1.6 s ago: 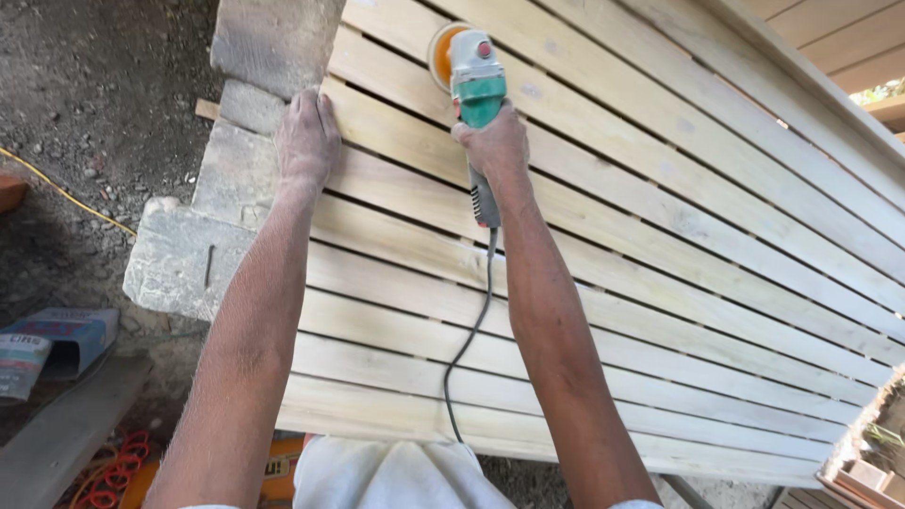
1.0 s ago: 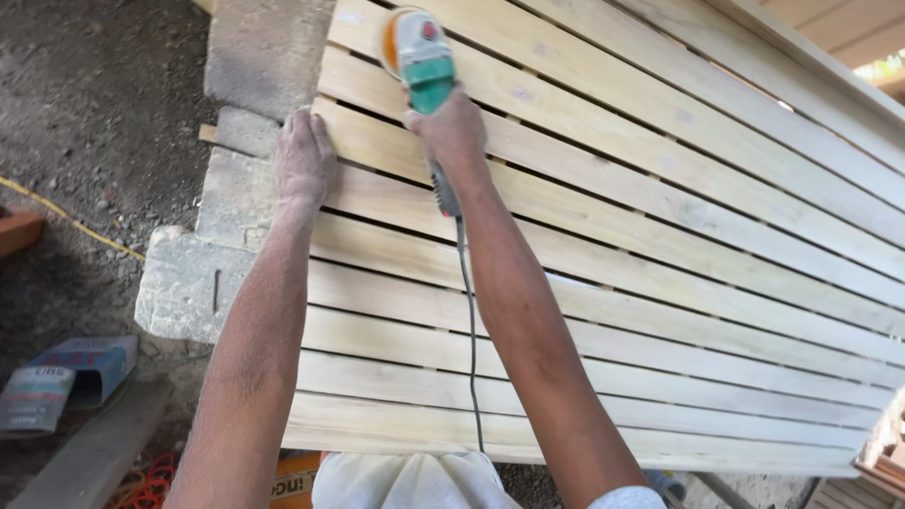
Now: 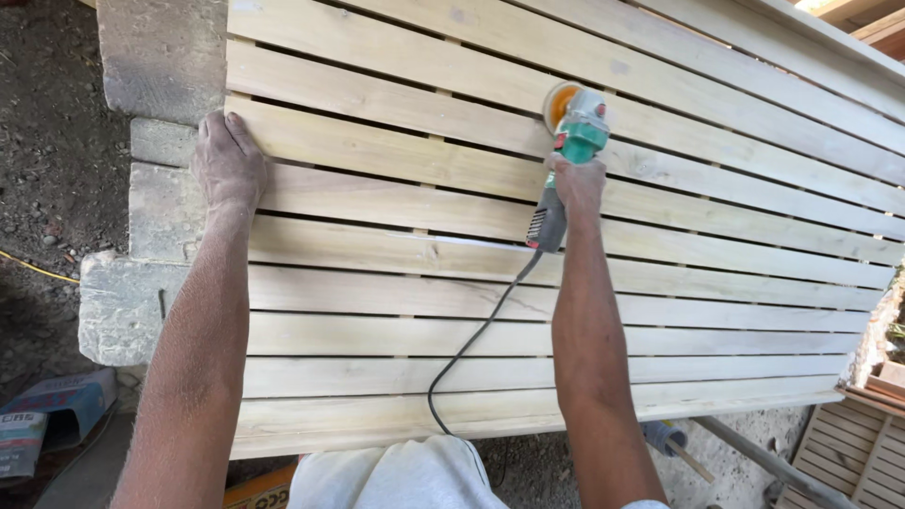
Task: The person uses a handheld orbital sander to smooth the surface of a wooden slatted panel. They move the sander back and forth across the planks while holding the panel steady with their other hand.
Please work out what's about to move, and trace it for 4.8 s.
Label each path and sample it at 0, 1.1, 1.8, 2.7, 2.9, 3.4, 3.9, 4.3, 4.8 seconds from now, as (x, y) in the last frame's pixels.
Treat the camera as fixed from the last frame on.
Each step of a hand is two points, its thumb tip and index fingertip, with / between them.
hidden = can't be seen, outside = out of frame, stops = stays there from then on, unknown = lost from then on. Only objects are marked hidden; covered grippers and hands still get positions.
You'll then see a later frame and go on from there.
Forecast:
green and gray corded sander: (573, 156) (615, 159) (593, 170) (663, 172) (678, 177) (734, 209) (616, 185) (623, 329) (685, 508)
left hand: (233, 113)/(230, 117) (362, 116)/(320, 73) (570, 178)/(551, 190) (673, 169)/(649, 175) (693, 174)/(666, 183) (621, 183)/(622, 148) (473, 210)/(435, 164) (476, 257)/(441, 211) (498, 309)/(476, 262)
right hand: (549, 156)/(565, 154) (599, 169)/(612, 155) (581, 175)/(592, 165) (654, 170)/(667, 169) (676, 177)/(683, 172) (718, 206)/(724, 200) (606, 192)/(603, 176) (636, 328)/(615, 309) outside/(685, 492)

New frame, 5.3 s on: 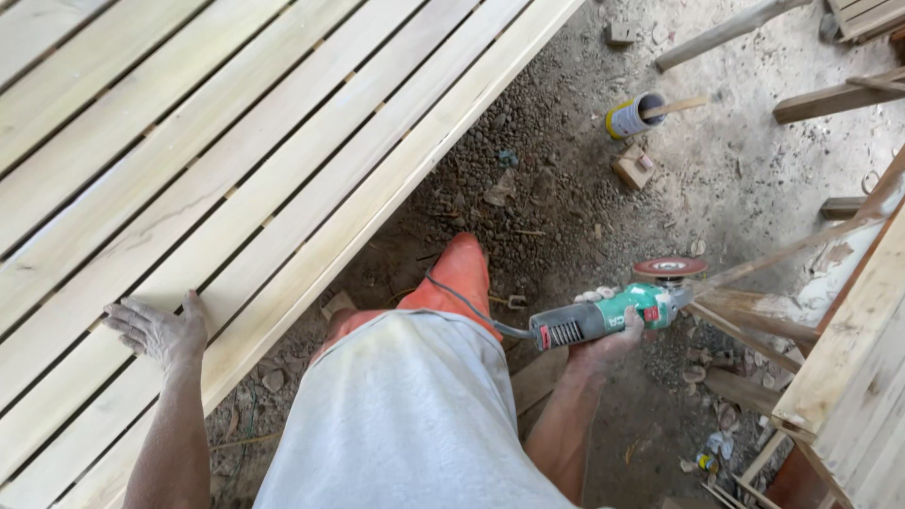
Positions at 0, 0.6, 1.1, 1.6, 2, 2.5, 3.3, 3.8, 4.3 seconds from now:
green and gray corded sander: (622, 310) (620, 104) outside outside outside outside outside outside outside
left hand: (194, 287)/(117, 293) (222, 223)/(153, 231) (225, 183)/(156, 191) outside outside outside outside outside outside
right hand: (634, 302)/(619, 283) (636, 97)/(619, 81) outside outside outside outside outside outside outside

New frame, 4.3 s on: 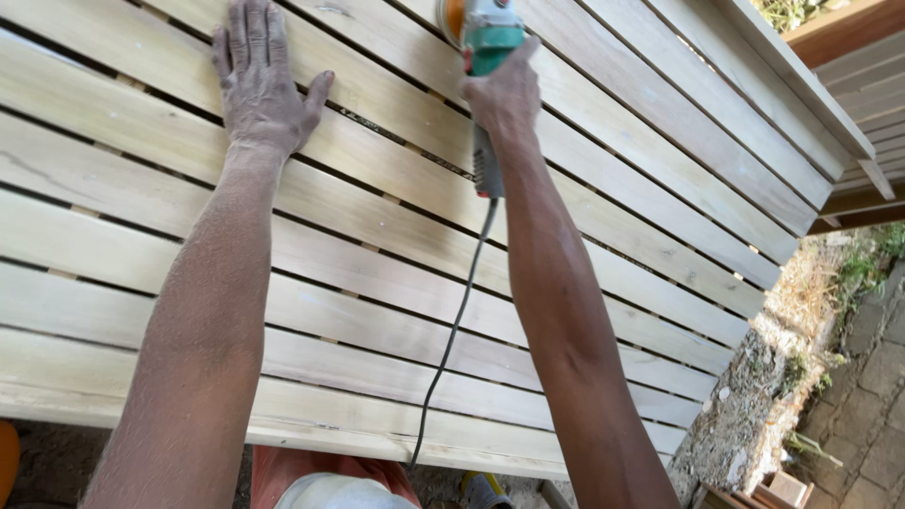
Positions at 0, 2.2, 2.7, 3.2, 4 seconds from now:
green and gray corded sander: (491, 68) (741, 249) (703, 256) (688, 249) (725, 288)
left hand: (327, 69)/(263, 1) (527, 163)/(482, 118) (591, 203)/(571, 154) (592, 204)/(571, 156) (582, 195)/(567, 149)
right hand: (467, 86)/(520, 46) (722, 242)/(771, 237) (682, 263)/(722, 252) (670, 258)/(708, 246) (709, 286)/(752, 280)

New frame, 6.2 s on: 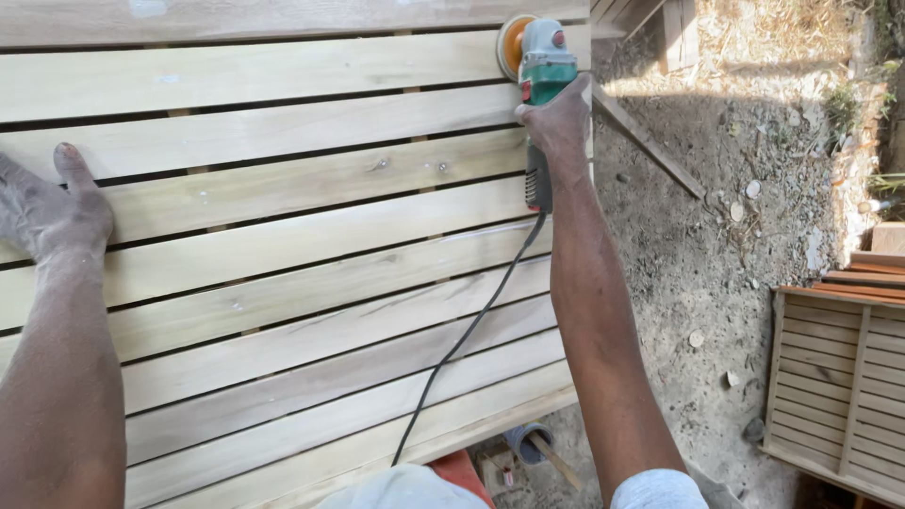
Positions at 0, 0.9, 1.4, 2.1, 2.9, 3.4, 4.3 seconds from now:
green and gray corded sander: (544, 102) (561, 87) (415, 88) (421, 96) outside outside outside
left hand: (72, 142)/outside (325, 100)/(247, 44) (287, 98)/(206, 45) (94, 150)/outside outside outside outside
right hand: (522, 101)/(577, 66) (539, 93)/(588, 67) (405, 113)/(445, 52) (399, 117)/(454, 66) outside outside (43, 11)/outside

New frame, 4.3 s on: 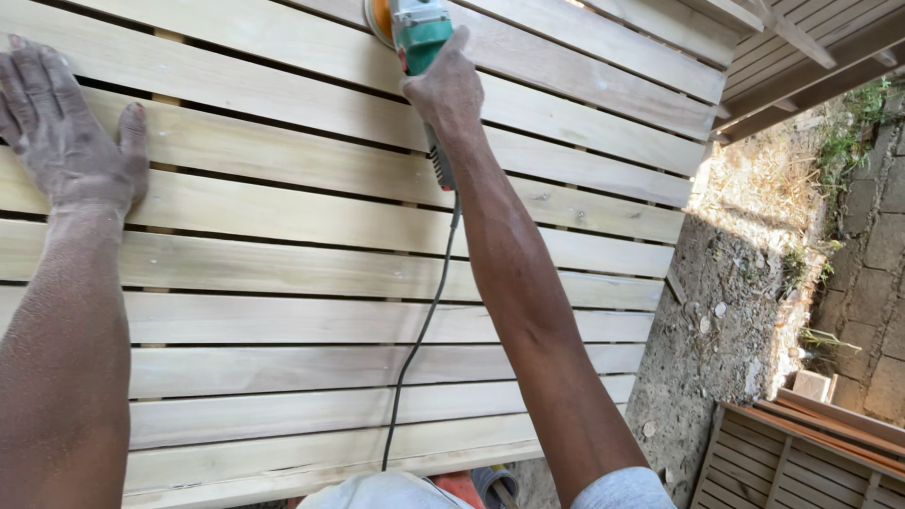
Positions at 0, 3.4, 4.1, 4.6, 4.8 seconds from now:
green and gray corded sander: (424, 64) (665, 166) (535, 111) (372, 41) (313, 9)
right hand: (410, 85)/(456, 41) (647, 169)/(692, 156) (516, 124)/(559, 90) (356, 60)/(397, 6) (295, 32)/outside

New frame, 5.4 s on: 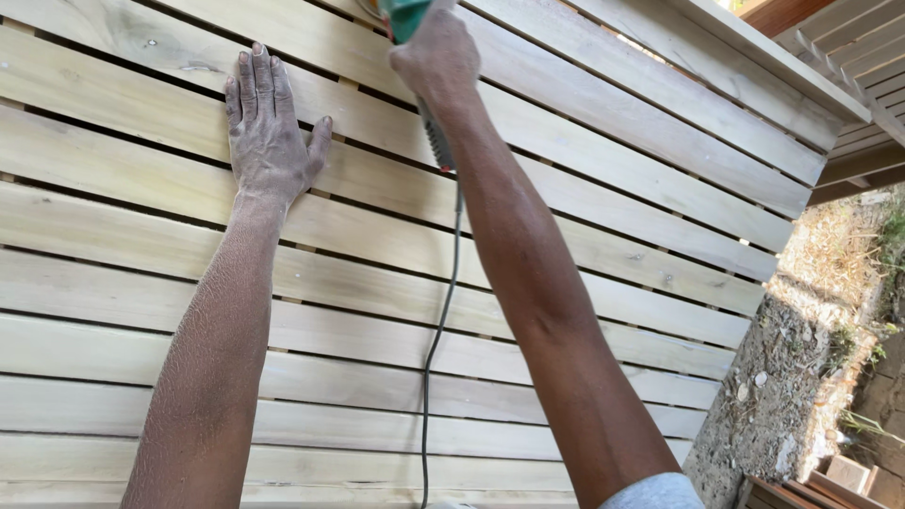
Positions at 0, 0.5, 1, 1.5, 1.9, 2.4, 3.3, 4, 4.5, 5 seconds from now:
green and gray corded sander: (416, 37) (513, 84) (555, 126) (704, 231) (742, 249) (757, 257) (694, 210) (522, 92) outside (479, 41)
left hand: (328, 118)/(268, 55) (326, 110)/(265, 48) (351, 119)/(298, 55) (521, 174)/(484, 114) (590, 200)/(572, 143) (594, 198)/(572, 139) (460, 161)/(401, 100) (145, 117)/(30, 49) (149, 85)/(34, 17) (113, 62)/outside
right hand: (402, 54)/(441, 15) (487, 88)/(548, 57) (539, 138)/(589, 104) (680, 232)/(732, 219) (722, 249)/(770, 244) (739, 261)/(786, 257) (674, 214)/(725, 198) (498, 105)/(560, 70) (358, 2)/outside (452, 57)/(513, 2)

